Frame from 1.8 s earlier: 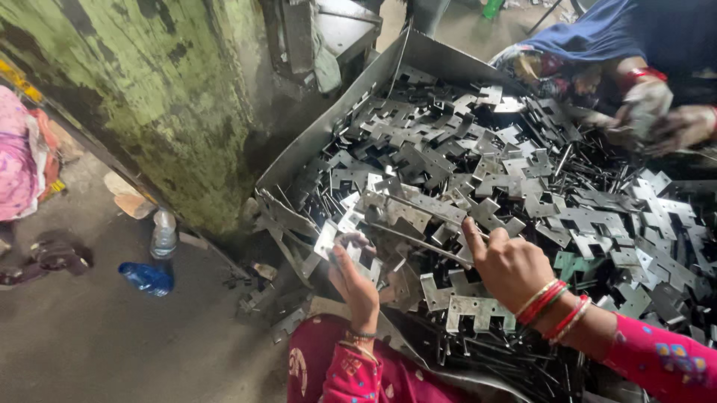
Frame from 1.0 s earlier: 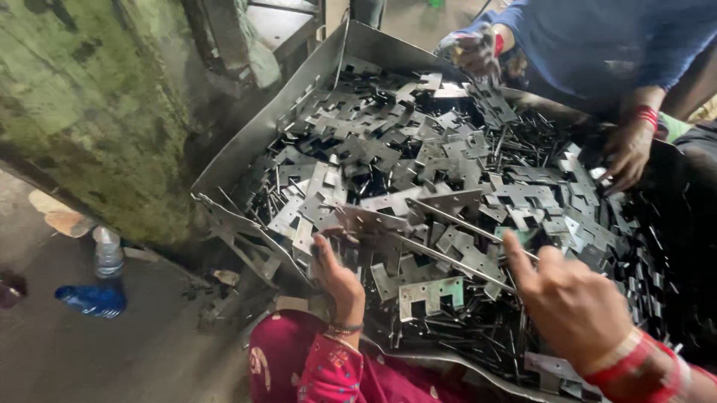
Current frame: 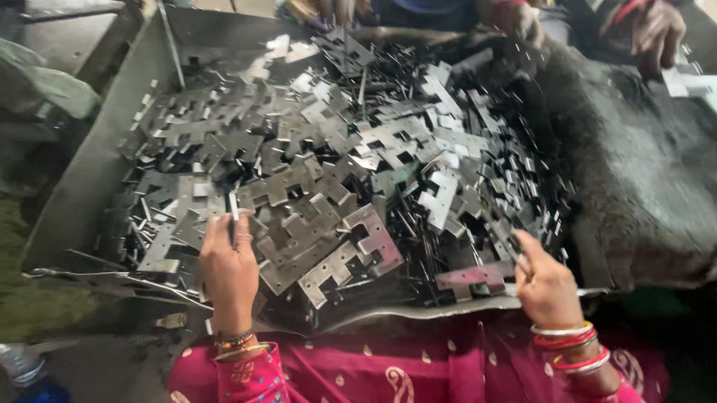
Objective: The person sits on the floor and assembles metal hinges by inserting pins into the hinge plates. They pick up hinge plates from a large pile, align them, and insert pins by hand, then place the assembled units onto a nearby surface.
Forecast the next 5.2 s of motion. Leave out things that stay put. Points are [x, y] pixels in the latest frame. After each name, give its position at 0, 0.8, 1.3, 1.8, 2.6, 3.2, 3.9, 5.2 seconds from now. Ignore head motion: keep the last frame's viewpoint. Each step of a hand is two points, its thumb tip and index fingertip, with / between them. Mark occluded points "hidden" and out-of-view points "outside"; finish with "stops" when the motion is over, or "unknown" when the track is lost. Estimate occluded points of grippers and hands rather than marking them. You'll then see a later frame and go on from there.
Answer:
U-shaped metal rod: [442, 215] [565, 205] stops
notched steel hinge plate: [233, 213] [443, 278] [458, 266] [406, 291] [535, 221] [699, 171] hidden hidden
notched steel hinge plate: hidden hidden [554, 255] [470, 253] [543, 225] [708, 173] hidden hidden
notched steel hinge plate: hidden hidden hidden hidden hidden [422, 259] [370, 236] [371, 253]
left hand: [242, 219]/[243, 217] [431, 286]/[442, 278] [460, 278]/[463, 265] [404, 264]/[425, 263] [416, 235]/[398, 203] [404, 246]/[393, 236] [387, 256]/[388, 248] [365, 239]/[376, 238]
right hand: [521, 262]/[518, 231] [501, 254]/[503, 235] [556, 260]/[564, 257] [476, 271]/[479, 263] [573, 254]/[568, 243] [653, 192]/[707, 175] [518, 250]/[526, 252] [512, 250]/[534, 248]

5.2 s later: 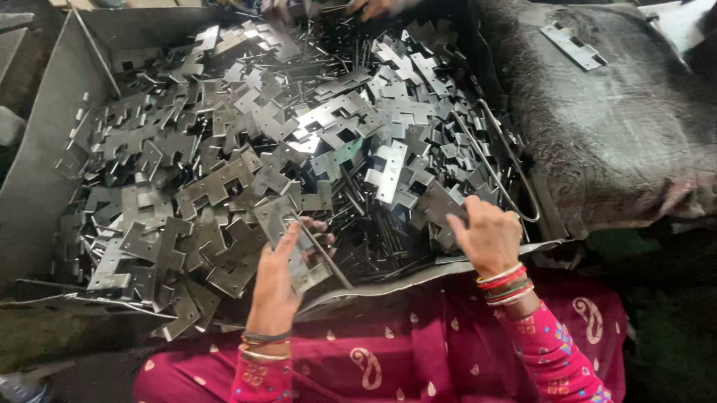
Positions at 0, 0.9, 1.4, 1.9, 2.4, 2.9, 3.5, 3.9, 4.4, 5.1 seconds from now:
notched steel hinge plate: [291, 243] [379, 262] [608, 106] [598, 117] [598, 117] [598, 117] hidden hidden hidden hidden
notched steel hinge plate: [441, 208] [385, 258] [616, 104] [605, 117] [605, 117] [605, 117] hidden hidden hidden hidden
notched steel hinge plate: hidden hidden [303, 238] [288, 242] [323, 240] [347, 243] [333, 266] [347, 275] [382, 248] [577, 91]
notched steel hinge plate: hidden hidden hidden hidden [447, 205] [441, 202] [419, 231] [355, 272] [388, 246] [585, 90]
notched steel hinge plate: hidden hidden hidden hidden [301, 201] [301, 201] [301, 201] [301, 201] [297, 199] [249, 208]
steel hinge pin: hidden hidden hidden hidden hidden hidden [342, 260] [367, 267] hidden hidden
left hand: [293, 230]/[306, 227] [347, 241]/[336, 226] [303, 256]/[280, 239] [290, 233]/[285, 237] [332, 248]/[323, 249] [351, 261]/[342, 250] [339, 247]/[350, 236] [334, 245]/[361, 235] [340, 213]/[314, 191] [199, 210]/[232, 190]
right hand: [448, 216]/[468, 211] [405, 270]/[397, 254] [616, 112]/[627, 104] [466, 218]/[475, 201] [442, 234]/[458, 222] [467, 215]/[468, 206] [434, 220]/[444, 193] [374, 237]/[375, 208] [410, 261]/[400, 243] [588, 97]/[596, 87]

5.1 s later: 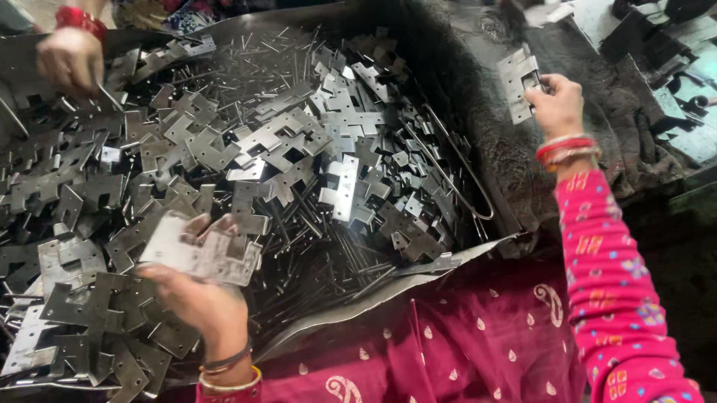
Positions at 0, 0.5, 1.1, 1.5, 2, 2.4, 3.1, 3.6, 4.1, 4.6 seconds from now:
notched steel hinge plate: [202, 249] [270, 271] [365, 282] [247, 277] [284, 278] [318, 278] [311, 289] [487, 100] [524, 94] [524, 94]
notched steel hinge plate: [341, 188] [341, 188] [341, 188] [341, 188] [339, 187] [332, 231] [318, 284] [493, 98] [530, 94] [530, 94]
notched steel hinge plate: hidden hidden hidden hidden hidden hidden hidden [211, 267] [311, 279] [214, 252]
notched steel hinge plate: hidden hidden hidden hidden hidden hidden hidden [368, 200] [368, 200] [357, 210]
steel hinge pin: hidden hidden hidden [281, 296] [313, 274] [336, 271] hidden hidden hidden hidden
left hand: [140, 266]/[178, 234] [244, 254]/[275, 244] [362, 290]/[353, 288] [253, 255]/[271, 252] [282, 258]/[293, 243] [292, 257]/[321, 239] [303, 257]/[327, 254] [235, 286]/[198, 253] [337, 281]/[316, 275] [206, 286]/[198, 239]
right hand: [529, 90]/[535, 80] [408, 237]/[425, 228] [416, 232]/[438, 231] [359, 221]/[374, 192] [360, 193]/[346, 178] [342, 246]/[354, 236] [338, 301]/[323, 292] [503, 105]/[500, 100] [455, 143]/[463, 127] [375, 215]/[362, 206]

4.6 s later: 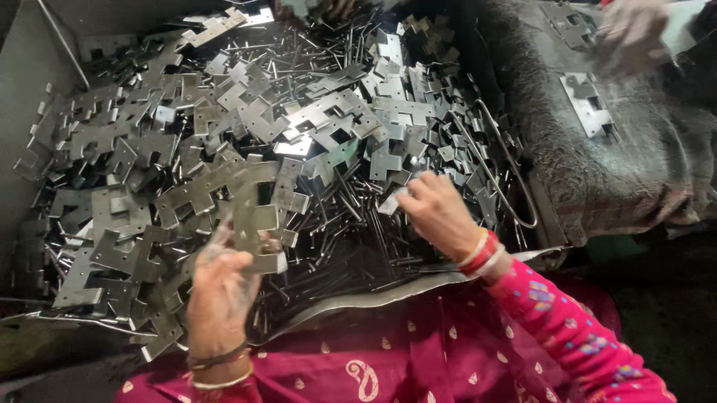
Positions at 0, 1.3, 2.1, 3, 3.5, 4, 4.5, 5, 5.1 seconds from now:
notched steel hinge plate: [258, 218] [349, 261] [507, 141] [605, 110] hidden hidden hidden hidden hidden
notched steel hinge plate: [398, 199] [381, 218] [515, 140] [612, 110] hidden hidden hidden hidden hidden
notched steel hinge plate: [289, 199] [289, 199] [288, 192] [251, 241] [329, 231] [407, 260] [308, 242] [357, 259] [349, 259]
notched steel hinge plate: hidden hidden hidden [441, 210] [466, 208] [429, 222] [477, 206] [366, 256] [358, 257]
left hand: [244, 251]/[240, 203] [331, 237]/[358, 232] [298, 206]/[274, 190] [225, 223]/[245, 217] [311, 221]/[326, 209] [397, 265]/[401, 256] [304, 217]/[316, 215] [326, 234]/[363, 226] [338, 233]/[360, 222]
right hand: [412, 207]/[401, 196] [392, 268]/[395, 241] [522, 166]/[522, 155] [431, 217]/[446, 193] [455, 199]/[452, 198] [420, 224]/[427, 218] [478, 204]/[474, 195] [374, 305]/[375, 269] [375, 312]/[380, 263]

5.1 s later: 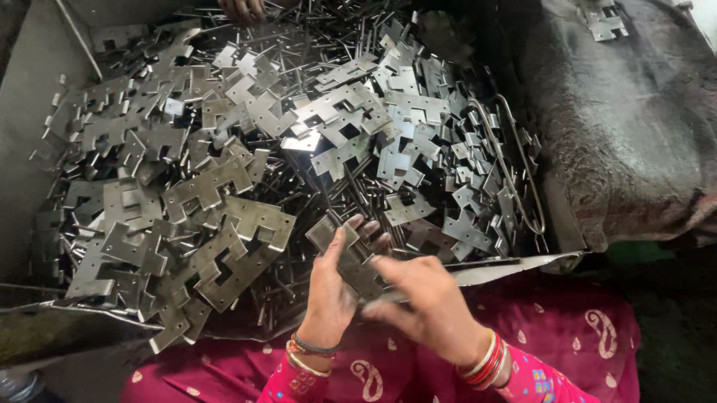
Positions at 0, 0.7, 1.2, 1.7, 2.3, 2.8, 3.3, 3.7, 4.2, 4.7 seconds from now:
notched steel hinge plate: [347, 257] [407, 242] [621, 80] [627, 104] [627, 104] hidden hidden hidden hidden hidden
notched steel hinge plate: [355, 257] [415, 240] [633, 79] [635, 105] [635, 105] hidden hidden hidden hidden hidden
notched steel hinge plate: hidden [272, 218] [223, 251] [372, 278] [379, 255] [333, 250] [362, 267] [356, 255] [357, 263] [376, 262]
notched steel hinge plate: hidden hidden hidden hidden [457, 221] [454, 202] [406, 221] [364, 254] [398, 221] [382, 259]
steel hinge pin: hidden hidden hidden hidden hidden [340, 243] [379, 257] [374, 255] [368, 252] hidden
left hand: [339, 230]/[362, 219] [287, 230]/[274, 209] [172, 219]/[188, 208] [351, 230]/[392, 227] [394, 256]/[398, 248] [338, 219]/[348, 215] [345, 231]/[379, 224] [330, 227]/[371, 222] [353, 230]/[370, 221] [354, 225]/[380, 222]
right hand: [374, 312]/[380, 263] [420, 250]/[413, 231] [623, 92]/[635, 81] [443, 235]/[459, 219] [469, 218]/[471, 198] [452, 212]/[461, 193] [397, 253]/[399, 219] [373, 286]/[381, 250] [409, 244]/[409, 231] [393, 273]/[390, 243]

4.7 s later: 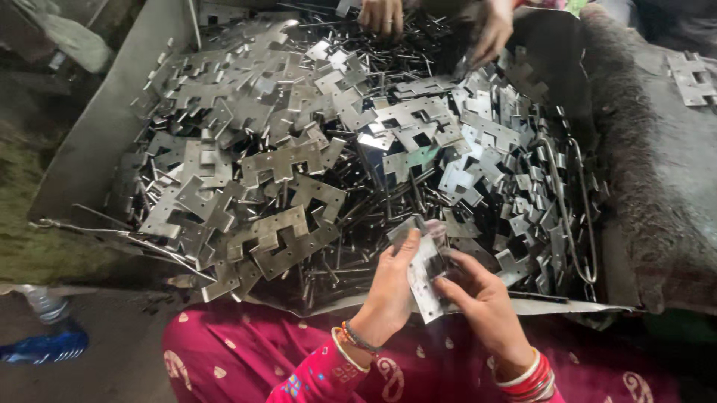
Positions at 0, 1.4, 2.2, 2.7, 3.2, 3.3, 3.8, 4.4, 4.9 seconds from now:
notched steel hinge plate: [423, 269] outside hidden hidden hidden hidden hidden hidden hidden
notched steel hinge plate: [430, 266] outside hidden hidden hidden hidden hidden hidden hidden
notched steel hinge plate: hidden [341, 201] [357, 190] [391, 210] [411, 227] [411, 210] [382, 239] [415, 256] [437, 250]
notched steel hinge plate: hidden [519, 243] [538, 220] [498, 242] [496, 239] [501, 240] [457, 222] [422, 254] [444, 249]
left hand: [412, 228]/[434, 231] [364, 202]/[361, 187] [366, 223]/[374, 175] [371, 218]/[394, 193] [393, 228]/[419, 211] [404, 214]/[411, 198] [387, 216]/[401, 214] [408, 226]/[395, 202] [289, 192]/[292, 168]
right hand: [438, 283]/[439, 254] [507, 239]/[517, 228] [561, 251]/[579, 222] [510, 267]/[513, 250] [510, 266]/[512, 251] [514, 263]/[517, 249] [478, 258]/[474, 232] [435, 269]/[432, 250] [460, 264]/[453, 247]

